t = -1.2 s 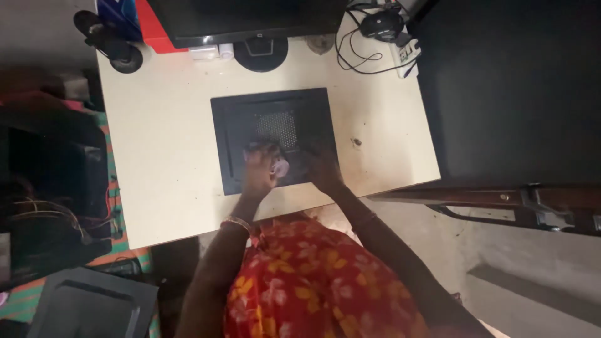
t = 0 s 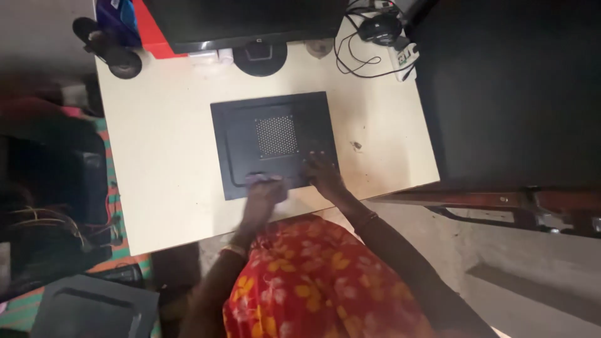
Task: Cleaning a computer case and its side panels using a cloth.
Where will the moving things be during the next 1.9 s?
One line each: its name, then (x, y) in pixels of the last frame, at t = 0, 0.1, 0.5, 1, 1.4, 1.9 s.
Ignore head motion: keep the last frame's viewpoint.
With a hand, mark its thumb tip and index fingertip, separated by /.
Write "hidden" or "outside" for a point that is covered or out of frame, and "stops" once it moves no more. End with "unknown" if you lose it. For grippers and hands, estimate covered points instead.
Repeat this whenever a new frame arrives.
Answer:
small purple cloth: (267, 185) (234, 191) (219, 186) (205, 157) (207, 164) (271, 164)
left hand: (279, 197)/(282, 191) (254, 197)/(259, 193) (241, 193)/(247, 187) (230, 162)/(232, 151) (228, 165)/(233, 157) (276, 170)/(268, 146)
right hand: (310, 182)/(303, 163) (311, 183)/(304, 162) (309, 183)/(302, 162) (310, 183)/(304, 161) (311, 180)/(306, 159) (280, 169)/(278, 154)

